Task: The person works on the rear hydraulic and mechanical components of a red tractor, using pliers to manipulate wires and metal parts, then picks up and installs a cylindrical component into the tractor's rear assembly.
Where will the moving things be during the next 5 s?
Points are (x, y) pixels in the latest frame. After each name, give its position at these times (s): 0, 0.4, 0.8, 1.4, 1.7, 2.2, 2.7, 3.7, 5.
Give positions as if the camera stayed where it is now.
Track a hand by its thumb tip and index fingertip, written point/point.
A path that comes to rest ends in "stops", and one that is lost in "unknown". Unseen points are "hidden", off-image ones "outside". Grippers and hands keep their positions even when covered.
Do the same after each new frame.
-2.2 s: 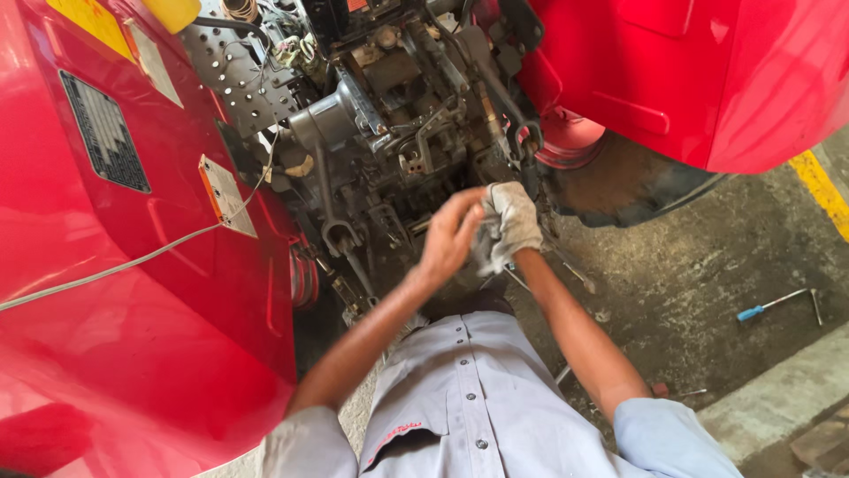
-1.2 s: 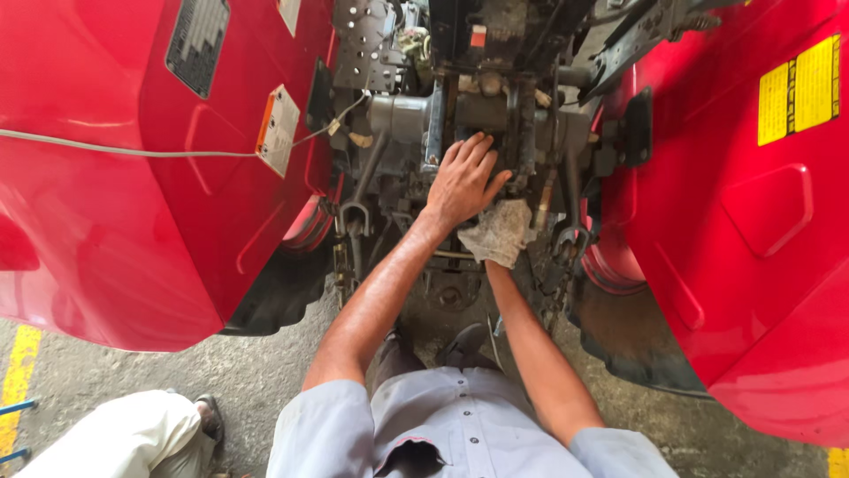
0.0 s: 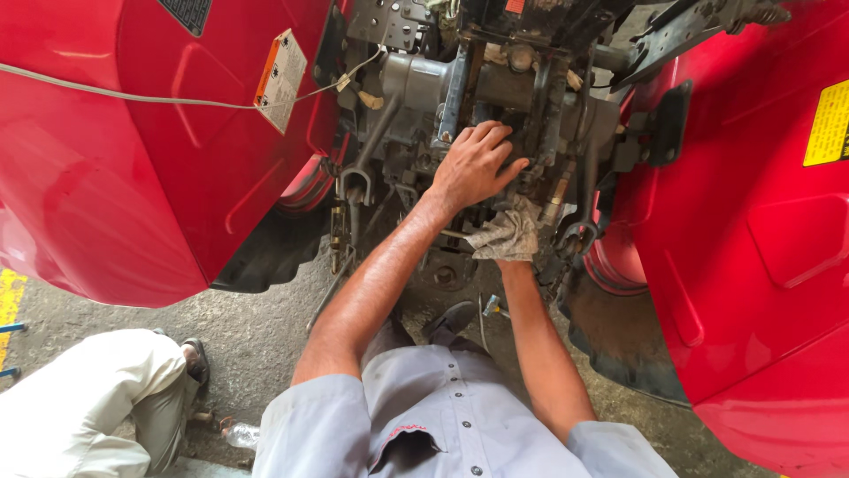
dirty white rag: (507, 232) (508, 234) (513, 216) (533, 220) (518, 230) (518, 241) (521, 237) (524, 215) (521, 227)
left hand: (522, 163)/(503, 150) (521, 161)/(503, 150) (516, 144)/(494, 135) (517, 167)/(497, 152) (521, 163)/(497, 156) (528, 164)/(505, 157) (531, 164)/(510, 156) (537, 151)/(515, 145) (531, 168)/(508, 162)
right hand: (479, 229)/(494, 197) (486, 230)/(503, 202) (484, 211)/(493, 181) (505, 216)/(512, 189) (496, 216)/(505, 195) (511, 215)/(510, 203) (526, 201)/(522, 191) (518, 180)/(507, 177) (548, 175)/(530, 172)

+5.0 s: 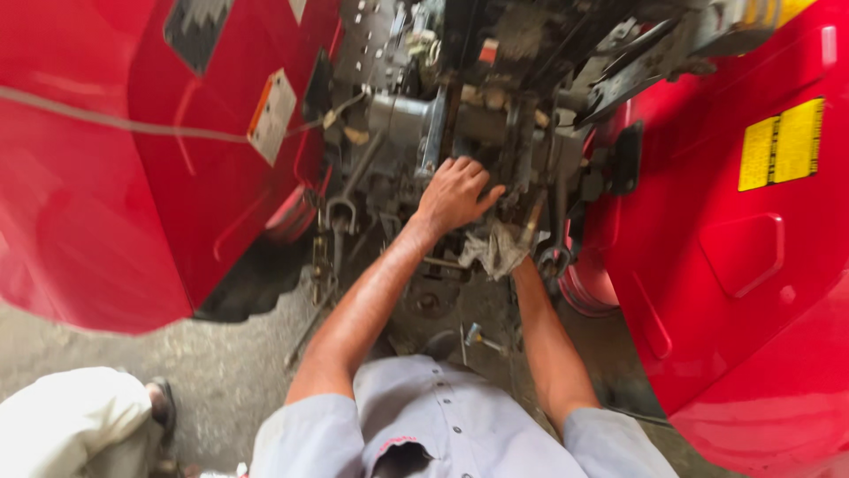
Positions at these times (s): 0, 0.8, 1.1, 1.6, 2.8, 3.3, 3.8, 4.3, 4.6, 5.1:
dirty white rag: (496, 248) (497, 262) (494, 257) (490, 254) (439, 253) (465, 323) (490, 399) (515, 464) outside outside
left hand: (502, 189)/(481, 184) (499, 190)/(477, 184) (500, 195)/(479, 188) (498, 186)/(476, 180) (491, 184)/(477, 174) (493, 189)/(482, 175) (488, 172)/(482, 158) (584, 419)/(597, 408) outside outside
right hand: (519, 199)/(503, 197) (505, 226)/(496, 227) (496, 226)/(488, 227) (494, 223)/(490, 221) (436, 210)/(437, 208) (470, 301)/(470, 290) (474, 365)/(485, 357) (541, 417)/(533, 400) outside/(597, 473) outside

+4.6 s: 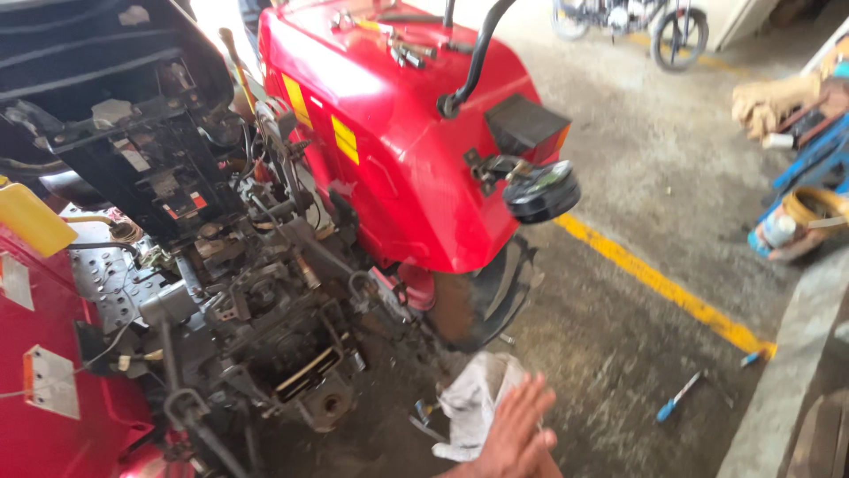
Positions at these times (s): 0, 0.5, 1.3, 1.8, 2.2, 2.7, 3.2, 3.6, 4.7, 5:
dirty white rag: (478, 402) (552, 386) outside outside (630, 467) outside outside outside outside outside
left hand: (545, 440)/(543, 399) (532, 395)/(539, 417) (451, 423)/(450, 429) (493, 397)/(492, 405) (606, 432)/(606, 434) outside outside outside outside outside
right hand: (485, 361)/(466, 363) (535, 339)/(506, 344) outside outside outside outside outside outside outside outside

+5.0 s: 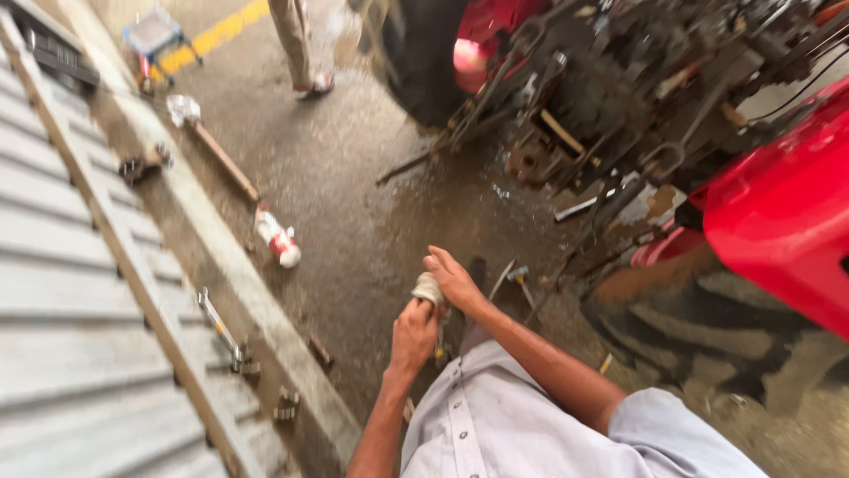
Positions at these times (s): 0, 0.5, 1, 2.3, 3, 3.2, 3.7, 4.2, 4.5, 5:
dirty white rag: (427, 288) (540, 243) (677, 151) outside outside outside outside outside outside (819, 7)
left hand: (442, 307)/(438, 305) (520, 248)/(519, 218) (631, 154)/(669, 134) outside outside outside outside outside outside (772, 31)/(806, 30)
right hand: (429, 260)/(428, 248) (558, 206)/(537, 201) (654, 186)/(639, 175) outside outside outside outside outside outside outside

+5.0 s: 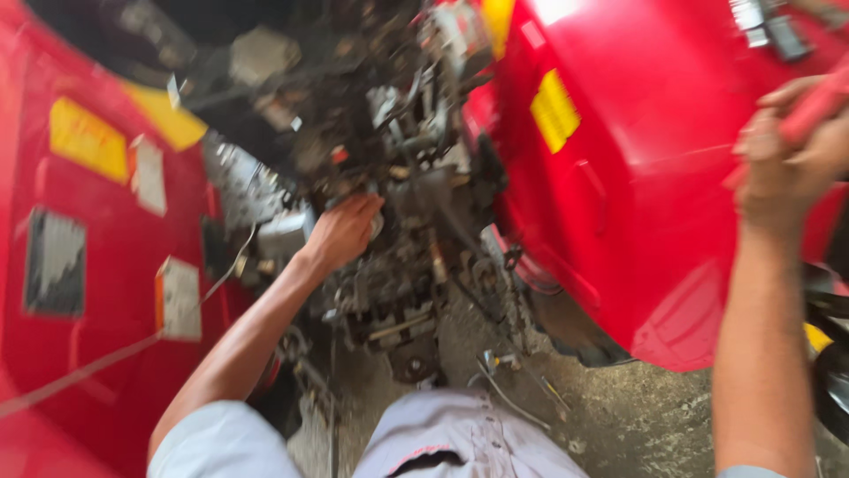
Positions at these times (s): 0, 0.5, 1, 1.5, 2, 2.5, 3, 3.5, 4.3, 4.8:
red-handled pliers: (812, 113) outside outside outside outside outside outside outside outside outside
cylindrical metal pin with head: (822, 24) (822, 24) (831, 39) outside outside outside outside stops
left hand: (370, 224)/(380, 199) (745, 32)/(777, 34) (766, 44)/(772, 42) outside (759, 11)/(745, 15) outside outside outside (774, 7)/(754, 7) (623, 184)/(604, 199)
right hand: (762, 121)/(781, 103) (805, 139)/outside outside outside (841, 142)/outside (847, 141)/outside outside (848, 133)/outside (836, 128)/outside (799, 114)/(839, 59)

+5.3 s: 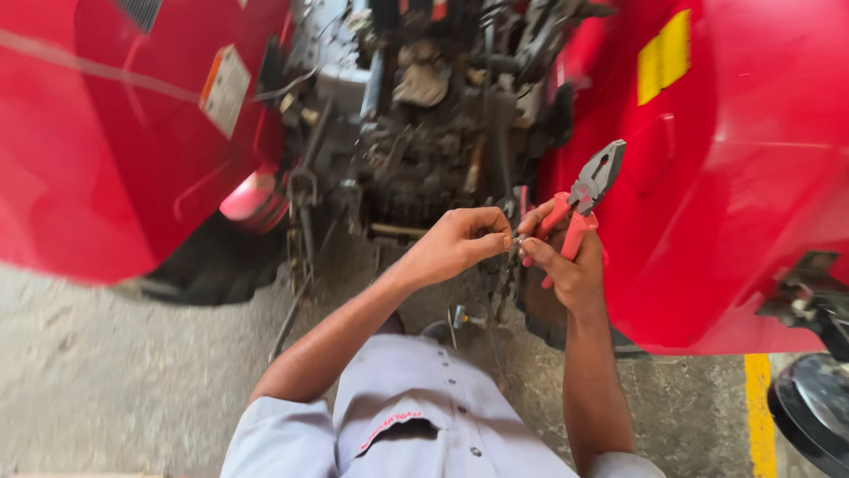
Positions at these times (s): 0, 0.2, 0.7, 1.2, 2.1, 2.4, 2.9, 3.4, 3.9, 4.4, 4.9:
red-handled pliers: (577, 210) (537, 222) (382, 263) (315, 301) (297, 310) (297, 321) (316, 321) (325, 291) (321, 298) (290, 324) (289, 318)
small wire cotter pin: (516, 240) (483, 259) (345, 285) (269, 304) (271, 333) (256, 317) (272, 292) (266, 287) (260, 282) (254, 277) (250, 276)
left hand: (508, 241)/(500, 249) (471, 250)/(477, 260) (335, 294)/(343, 285) (256, 303)/(272, 296) (258, 332)/(272, 329) (244, 311)/(251, 309) (260, 292)/(273, 289) (291, 309)/(305, 296) (255, 297)/(263, 295) (232, 291)/(229, 284) (233, 288)/(231, 282)
right hand: (529, 241)/(536, 222) (494, 251)/(499, 237) (357, 286)/(364, 262) (289, 327)/(301, 306) (275, 341)/(282, 323) (277, 348)/(286, 323) (302, 350)/(308, 322) (309, 314)/(312, 300) (307, 319)/(311, 294) (286, 356)/(281, 335) (286, 346)/(285, 325)

